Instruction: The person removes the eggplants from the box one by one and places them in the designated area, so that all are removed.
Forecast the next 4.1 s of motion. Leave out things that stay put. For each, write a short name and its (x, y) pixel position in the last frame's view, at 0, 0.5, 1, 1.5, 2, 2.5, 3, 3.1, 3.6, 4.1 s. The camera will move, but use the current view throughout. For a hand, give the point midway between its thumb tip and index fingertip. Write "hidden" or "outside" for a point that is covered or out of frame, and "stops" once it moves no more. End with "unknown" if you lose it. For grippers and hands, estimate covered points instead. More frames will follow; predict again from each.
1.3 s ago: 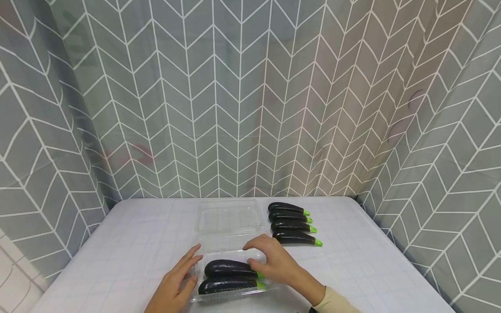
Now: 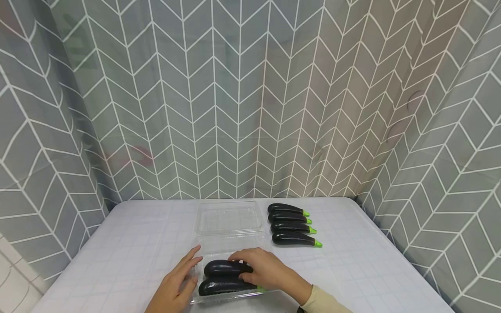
dark purple eggplant with green stem: (233, 269) (233, 263) (232, 260) (232, 258) (234, 255) (237, 249) (246, 242) (248, 241) (258, 239) (270, 238)
right hand: (231, 273) (231, 265) (231, 263) (231, 260) (233, 258) (237, 251) (247, 245) (249, 245) (259, 242) (270, 241)

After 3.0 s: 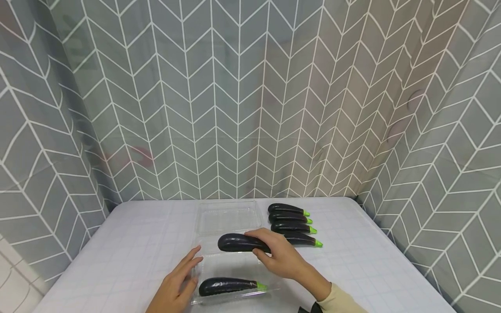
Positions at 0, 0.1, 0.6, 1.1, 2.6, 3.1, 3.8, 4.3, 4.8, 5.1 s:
dark purple eggplant with green stem: (246, 243) (248, 242) (258, 239) (270, 238) (296, 240) (300, 244) (299, 249) stops
right hand: (247, 246) (249, 245) (259, 242) (270, 241) (297, 243) (299, 246) (301, 251) stops

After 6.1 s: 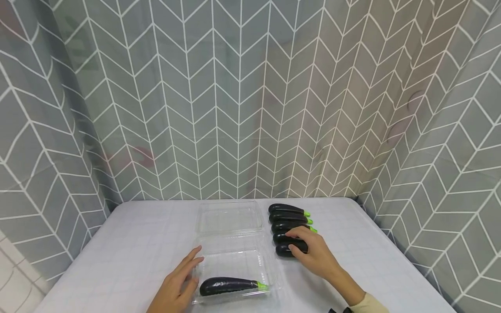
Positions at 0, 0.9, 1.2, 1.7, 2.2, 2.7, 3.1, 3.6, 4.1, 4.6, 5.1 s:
dark purple eggplant with green stem: (231, 285) (231, 285) (231, 285) (231, 285) (231, 280) (232, 279) (233, 274) (232, 269) (232, 265) stops
right hand: (287, 243) (245, 262) (235, 273) (226, 282) (226, 282) (226, 282) (228, 279) (226, 275) (225, 270) stops

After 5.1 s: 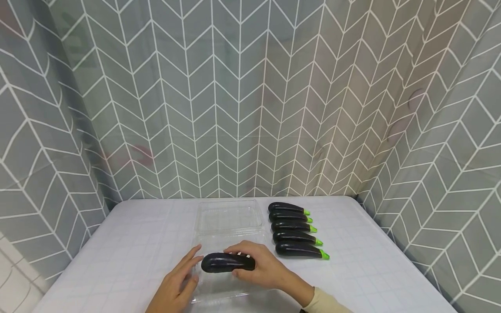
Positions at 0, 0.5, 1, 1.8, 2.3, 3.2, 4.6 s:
dark purple eggplant with green stem: (233, 263) (241, 253) (255, 251) (273, 248) (282, 249) (293, 250) (303, 262)
right hand: (226, 266) (235, 257) (249, 255) (267, 251) (276, 252) (287, 254) (300, 265)

